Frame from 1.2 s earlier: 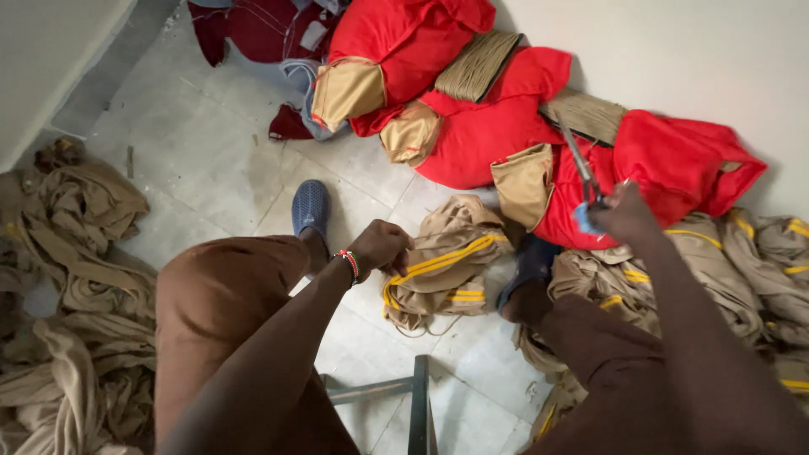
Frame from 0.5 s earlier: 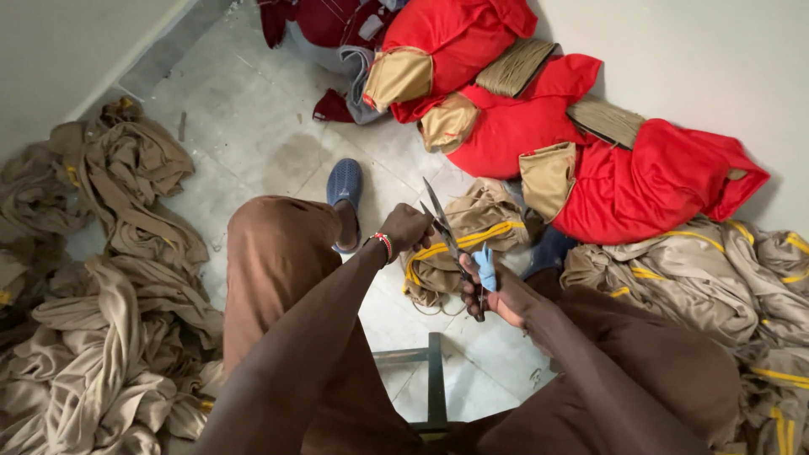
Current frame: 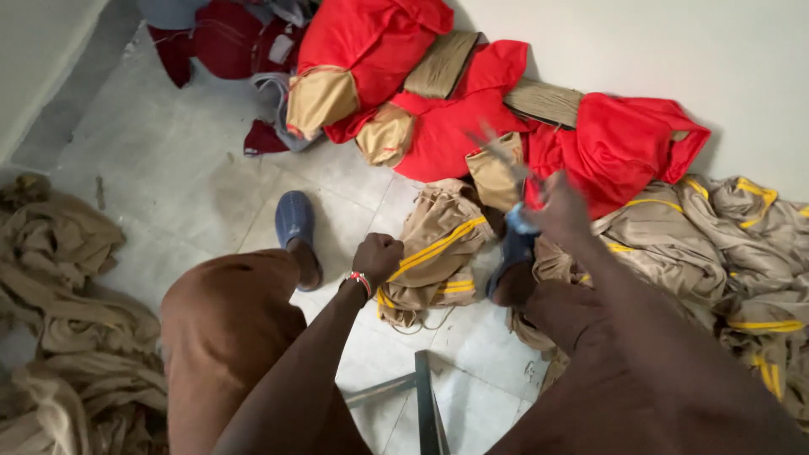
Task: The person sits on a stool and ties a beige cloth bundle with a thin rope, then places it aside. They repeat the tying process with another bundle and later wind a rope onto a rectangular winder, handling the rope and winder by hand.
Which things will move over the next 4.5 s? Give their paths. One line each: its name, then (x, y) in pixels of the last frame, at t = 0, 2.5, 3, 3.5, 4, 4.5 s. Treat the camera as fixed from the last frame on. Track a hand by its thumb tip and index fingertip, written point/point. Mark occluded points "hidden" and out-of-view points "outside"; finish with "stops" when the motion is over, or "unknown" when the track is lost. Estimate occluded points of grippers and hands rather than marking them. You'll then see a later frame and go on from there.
scissors with blue-wrapped handle: (518, 177) (571, 138) stops
beige trousers with yellow stripes: (434, 253) outside hidden hidden hidden hidden
thin beige drawstring: (411, 327) (430, 331) outside (408, 424) (432, 386) (447, 395)
thin white threading needle: hidden hidden hidden (386, 303) (383, 309) (445, 333)
left hand: (402, 248)/(403, 257) (404, 297)/(401, 303) (515, 361)/(518, 357) (381, 306)/(392, 315) (382, 295)/(390, 297) (434, 337)/(428, 334)
right hand: (521, 211)/(542, 196) outside (632, 422)/(604, 408) (400, 351)/(386, 342) (437, 356)/(432, 371) (456, 324)/(447, 319)

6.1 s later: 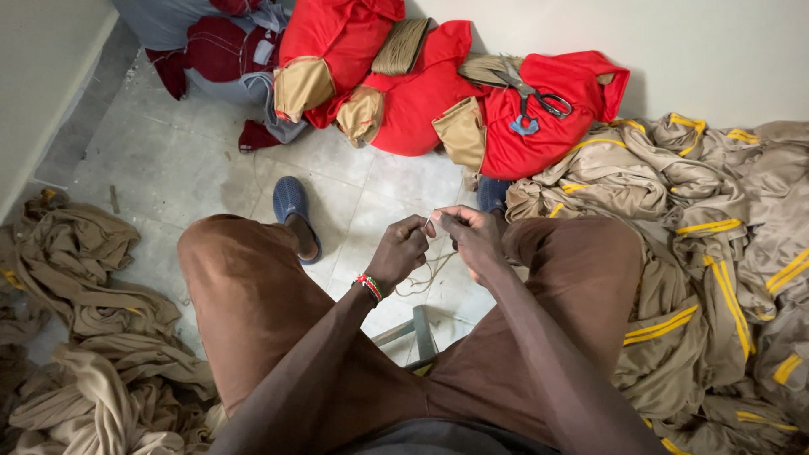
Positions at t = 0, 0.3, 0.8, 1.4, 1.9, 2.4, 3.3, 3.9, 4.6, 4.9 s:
beige trousers with yellow stripes: hidden hidden hidden hidden hidden hidden hidden (619, 176) (480, 163) (412, 177)
thin beige drawstring: (426, 273) (427, 271) (426, 273) (427, 272) (427, 273) (426, 271) (448, 258) (529, 226) (498, 220) (470, 237)
left hand: (423, 233)/(435, 235) (424, 235)/(437, 239) (423, 234)/(438, 237) (422, 237)/(437, 240) (421, 235)/(435, 238) (424, 239)/(427, 224) (466, 226)/(469, 212) (454, 216)/(453, 214) (428, 203)/(399, 152) (380, 190)/(378, 176)
right hand: (434, 218)/(434, 217) (431, 215)/(430, 214) (436, 215)/(434, 218) (433, 214)/(432, 219) (433, 215)/(432, 216) (424, 223)/(421, 225) (465, 209)/(457, 222) (630, 173)/(670, 177) (496, 158)/(500, 154) (519, 149)/(534, 152)

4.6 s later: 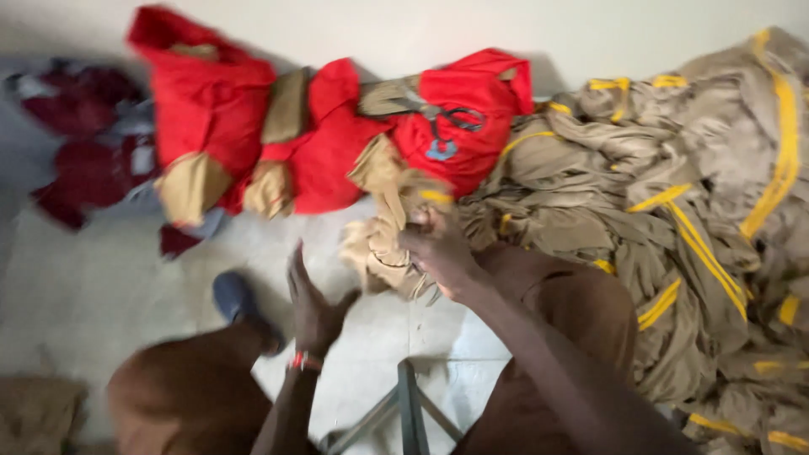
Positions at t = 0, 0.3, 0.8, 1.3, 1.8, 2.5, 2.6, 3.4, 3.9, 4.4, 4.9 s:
beige trousers with yellow stripes: (394, 234) (326, 269) (291, 365) (326, 385) (310, 355) (311, 403) (308, 408) (313, 428) (316, 435) (319, 412) (316, 415)
thin beige drawstring: (432, 293) (412, 312) (403, 328) (393, 346) (382, 366) (374, 373) (370, 379) hidden hidden hidden hidden
thin white threading needle: hidden hidden (324, 306) (368, 312) (389, 280) (338, 285) (356, 298) (331, 347) hidden hidden hidden
left hand: (355, 289)/(304, 245) (293, 297)/(289, 279) (259, 337)/(251, 331) (293, 364)/(307, 359) (231, 370)/(239, 342) (295, 378)/(293, 339) (291, 384)/(298, 343) (301, 404)/(317, 343) (310, 403)/(336, 348) (315, 360)/(317, 349) (309, 362)/(307, 339)
right hand: (409, 226)/(415, 215) (432, 206)/(451, 203) (326, 349)/(348, 316) (350, 351)/(365, 323) (395, 295)/(410, 276) (370, 273)/(388, 302) (362, 291)/(386, 316) (342, 336)/(362, 355) (318, 385)/(325, 346) (313, 371)/(321, 350) (288, 387)/(307, 362)

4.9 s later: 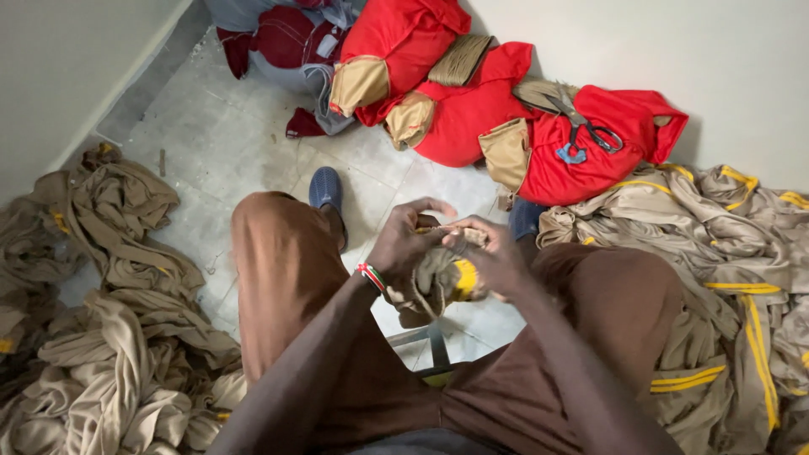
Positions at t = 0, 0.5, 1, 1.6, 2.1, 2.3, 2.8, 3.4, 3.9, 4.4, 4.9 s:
beige trousers with yellow stripes: (439, 276) (452, 274) (457, 255) (444, 272) (457, 281) (466, 266) (474, 257) (475, 255) (457, 265) (476, 275) (469, 260)
left hand: (450, 236)/(454, 220) (460, 246)/(454, 252) (440, 224)/(442, 226) (441, 235)/(440, 232) (472, 237)/(472, 233) (468, 228)/(474, 220) (460, 229)/(459, 235) (465, 228)/(442, 239) (465, 228)/(457, 234) (443, 239)/(453, 229) (449, 222)/(445, 217)
right hand: (441, 239)/(451, 234) (485, 207)/(461, 235) (505, 220)/(502, 231) (465, 231)/(469, 225) (477, 234)/(479, 225) (479, 230)/(479, 221) (508, 219)/(506, 223) (516, 223)/(522, 226) (482, 232)/(484, 243) (489, 236)/(493, 237) (474, 228)/(470, 214)

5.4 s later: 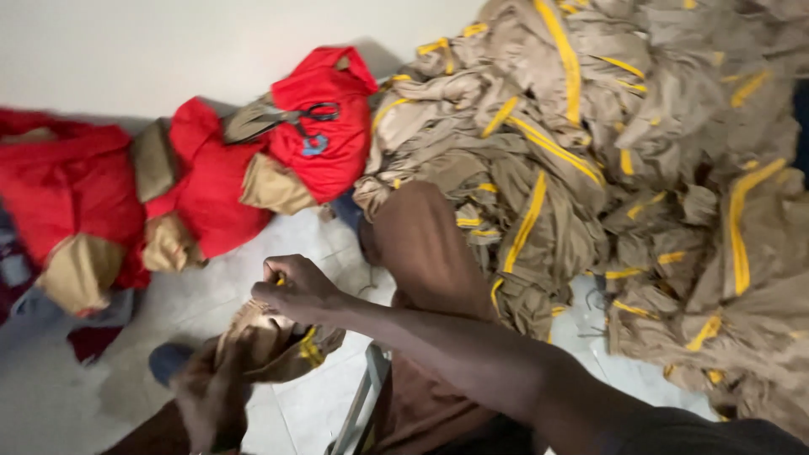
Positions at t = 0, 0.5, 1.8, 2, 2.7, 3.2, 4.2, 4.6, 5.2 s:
beige trousers with yellow stripes: (272, 344) (279, 342) (272, 348) (271, 349) (259, 346) (260, 366) (289, 336) (275, 328) (223, 377)
left hand: (241, 341)/(248, 342) (237, 322)/(251, 346) (239, 345)/(237, 333) (241, 341)/(242, 338) (214, 356)/(209, 340) (234, 332)/(231, 320) (246, 331)/(257, 319) (228, 352)/(249, 377) (179, 374)/(191, 370)
right hand: (254, 298)/(269, 298) (254, 286)/(251, 305) (254, 291)/(251, 287) (248, 300)/(245, 294) (260, 288)/(258, 285) (218, 346)/(214, 325) (269, 265)/(272, 270) (284, 245)/(288, 236) (221, 340)/(230, 327)

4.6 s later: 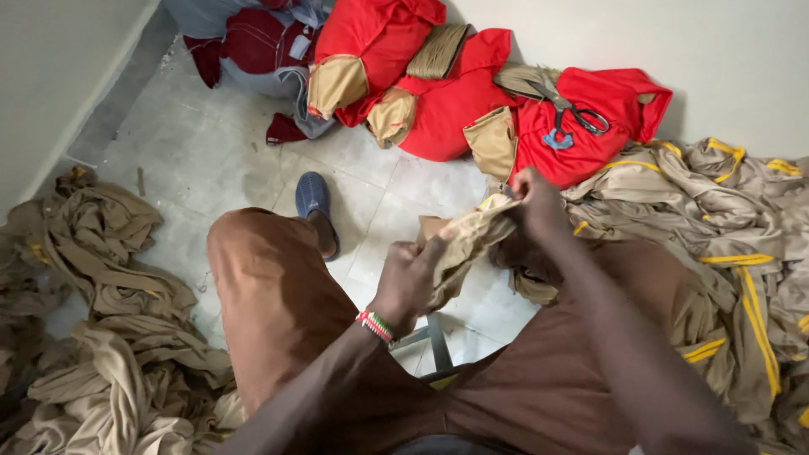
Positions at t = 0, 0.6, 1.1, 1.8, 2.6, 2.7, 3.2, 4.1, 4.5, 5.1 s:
beige trousers with yellow stripes: (461, 246) (438, 249) (455, 266) (453, 260) (448, 274) (447, 278) (452, 251) (435, 243) (448, 267) (446, 274)
left hand: (446, 235)/(442, 264) (423, 219)/(428, 224) (438, 229)/(441, 227) (436, 238)/(444, 232) (442, 248)/(443, 255) (455, 247)/(449, 256) (427, 228)/(423, 251) (433, 209)/(436, 209) (438, 225)/(442, 210) (447, 239)/(449, 238)
right hand: (508, 196)/(516, 192) (458, 224)/(467, 221) (478, 219)/(476, 218) (480, 219)/(479, 218) (457, 207)/(459, 229) (473, 196)/(447, 226) (520, 203)/(524, 205) (456, 211)/(456, 211) (444, 227)/(447, 214) (451, 232)/(453, 216)

